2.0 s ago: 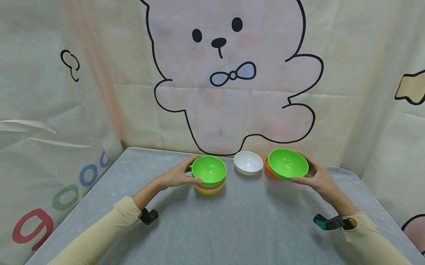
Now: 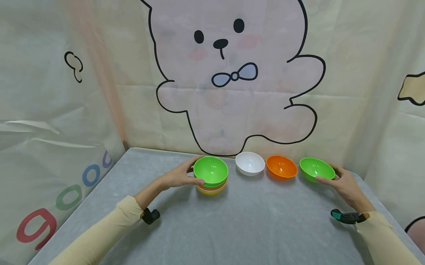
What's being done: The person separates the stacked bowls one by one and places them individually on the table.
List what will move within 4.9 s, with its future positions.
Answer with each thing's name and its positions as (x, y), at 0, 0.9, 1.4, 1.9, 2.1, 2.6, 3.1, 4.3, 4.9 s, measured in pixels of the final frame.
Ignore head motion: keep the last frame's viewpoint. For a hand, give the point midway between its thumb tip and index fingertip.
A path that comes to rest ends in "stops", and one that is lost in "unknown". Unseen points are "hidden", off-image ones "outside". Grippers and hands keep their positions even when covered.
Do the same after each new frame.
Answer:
right hand: (326, 171) (326, 174) (336, 171) (338, 166) (338, 164) (310, 158) (281, 157) (243, 166) (229, 170)

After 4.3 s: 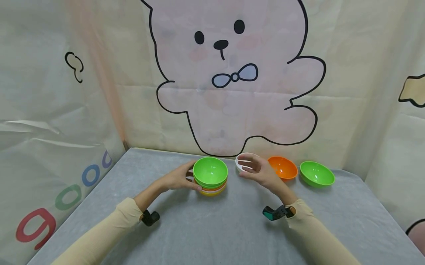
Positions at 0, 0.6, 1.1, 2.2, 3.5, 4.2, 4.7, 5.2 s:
green plastic bowl: (211, 172) (211, 172) (211, 172) (210, 171) (226, 157) (241, 162) (244, 167) (251, 170)
right hand: (243, 166) (229, 170) (222, 170) (216, 171) (232, 158) (247, 162) (251, 167) (259, 171)

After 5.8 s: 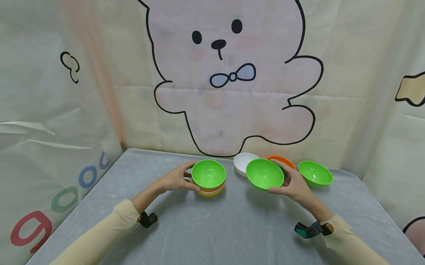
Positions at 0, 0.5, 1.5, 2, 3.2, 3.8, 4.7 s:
green plastic bowl: (265, 174) (278, 176) (318, 182) (335, 184) (358, 181) (358, 180) (353, 183)
right hand: (272, 175) (286, 177) (327, 183) (344, 184) (368, 182) (368, 181) (365, 185)

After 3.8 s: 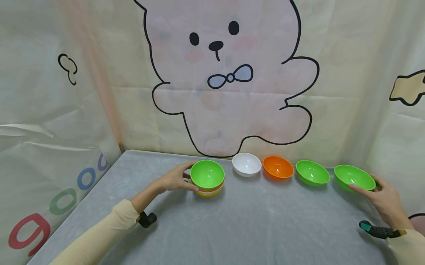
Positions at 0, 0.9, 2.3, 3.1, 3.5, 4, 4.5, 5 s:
right hand: (364, 180) (361, 184) (357, 178) (304, 171) (275, 166) (247, 168) (227, 171) (218, 174)

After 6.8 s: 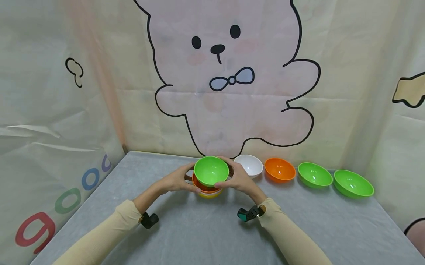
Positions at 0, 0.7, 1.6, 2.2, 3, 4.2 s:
green plastic bowl: (211, 172) (216, 164) (239, 160) (250, 169) (269, 176) (302, 187)
right hand: (216, 172) (221, 164) (245, 160) (257, 169) (277, 177) (312, 190)

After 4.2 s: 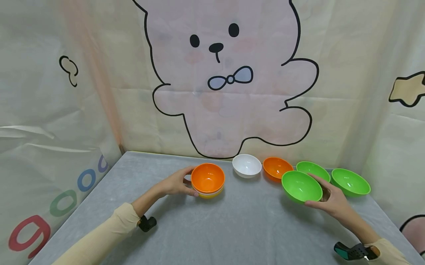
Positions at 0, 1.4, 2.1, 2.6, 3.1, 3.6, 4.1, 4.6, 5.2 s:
green plastic bowl: (301, 187) (363, 212) (368, 214) stops
right hand: (311, 189) (374, 208) unknown

